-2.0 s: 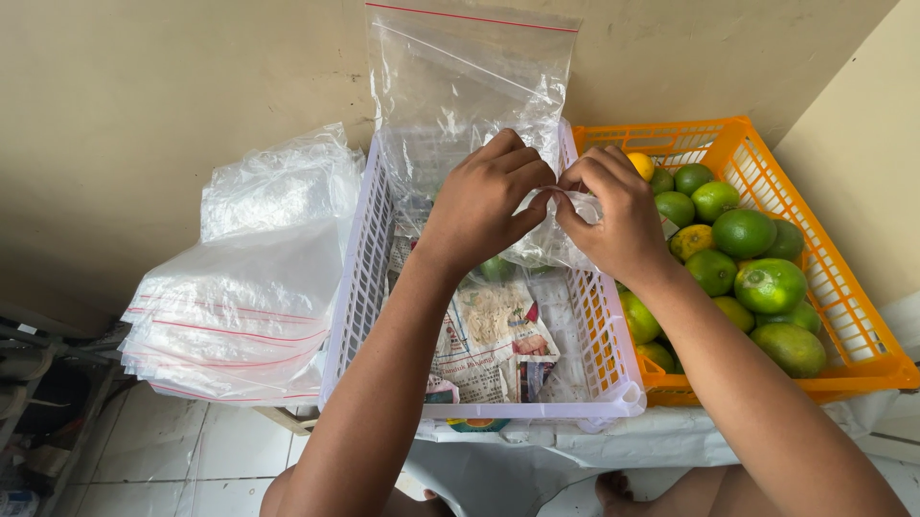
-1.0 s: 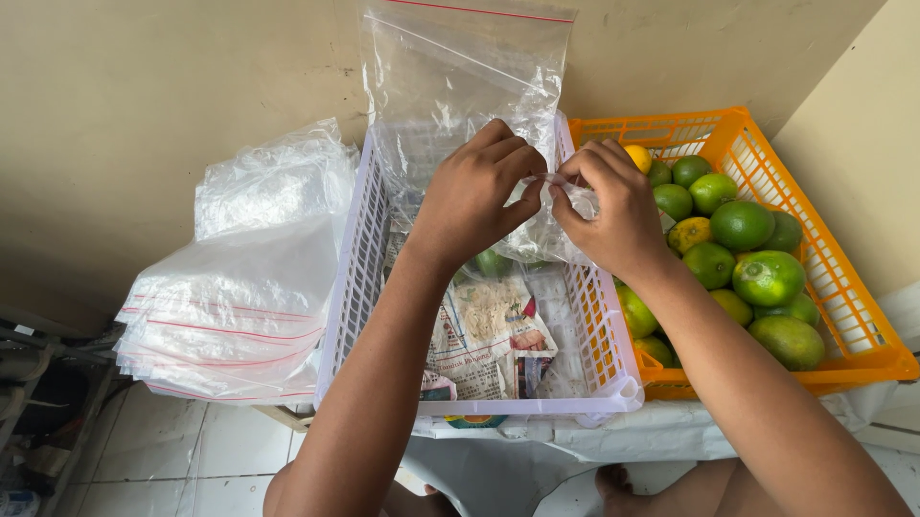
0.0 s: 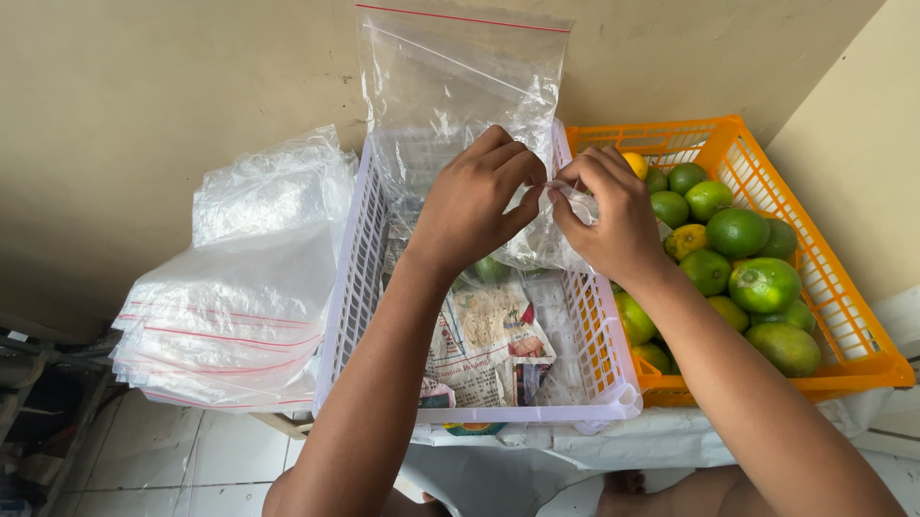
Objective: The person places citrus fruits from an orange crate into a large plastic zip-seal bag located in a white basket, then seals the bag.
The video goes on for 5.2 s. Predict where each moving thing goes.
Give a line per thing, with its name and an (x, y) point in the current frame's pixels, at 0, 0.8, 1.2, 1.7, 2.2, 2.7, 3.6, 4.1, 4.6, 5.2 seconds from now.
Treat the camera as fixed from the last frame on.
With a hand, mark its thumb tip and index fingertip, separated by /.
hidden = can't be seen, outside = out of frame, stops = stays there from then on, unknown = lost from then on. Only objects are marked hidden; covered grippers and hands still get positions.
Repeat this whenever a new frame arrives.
clear zip-seal bag with green citrus: (497, 225) (484, 210) (475, 213) (469, 213) (468, 215) (472, 215) (464, 206) stops
left hand: (540, 184)/(533, 189) (492, 181)/(527, 118) (481, 151)/(476, 161) (523, 173)/(515, 179) (531, 181)/(525, 186) (525, 194)/(524, 193) (527, 184)/(524, 191) (532, 185)/(521, 188) (530, 181)/(520, 180) (527, 176)/(516, 181)
right hand: (554, 189)/(558, 191) (547, 185)/(551, 184) (568, 165)/(560, 166) (553, 173)/(555, 176) (544, 189)/(546, 190) (544, 198)/(545, 197) (543, 194)/(541, 196) (543, 193)/(543, 190) (558, 178)/(558, 180) (539, 189)/(543, 186)

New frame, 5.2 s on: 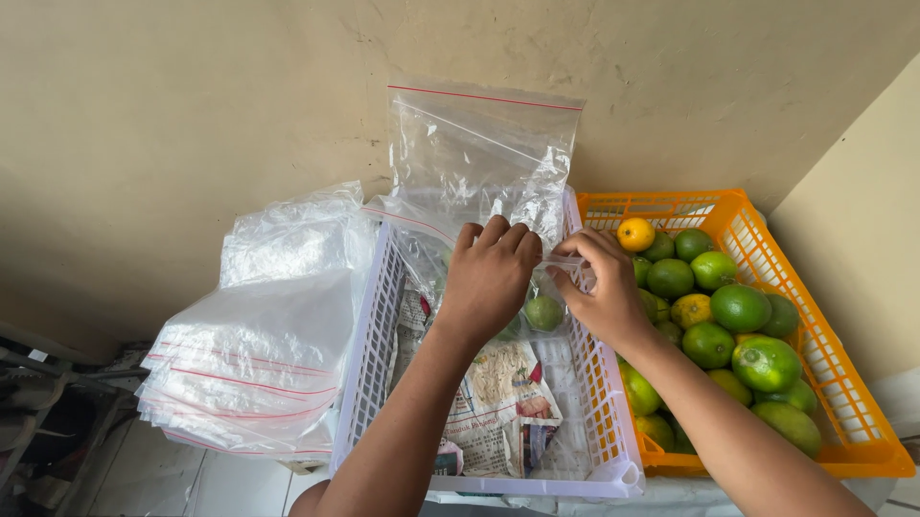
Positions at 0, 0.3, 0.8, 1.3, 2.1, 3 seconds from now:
clear zip-seal bag with green citrus: (480, 279) (480, 277) (482, 278) (485, 277) (495, 277) (499, 277)

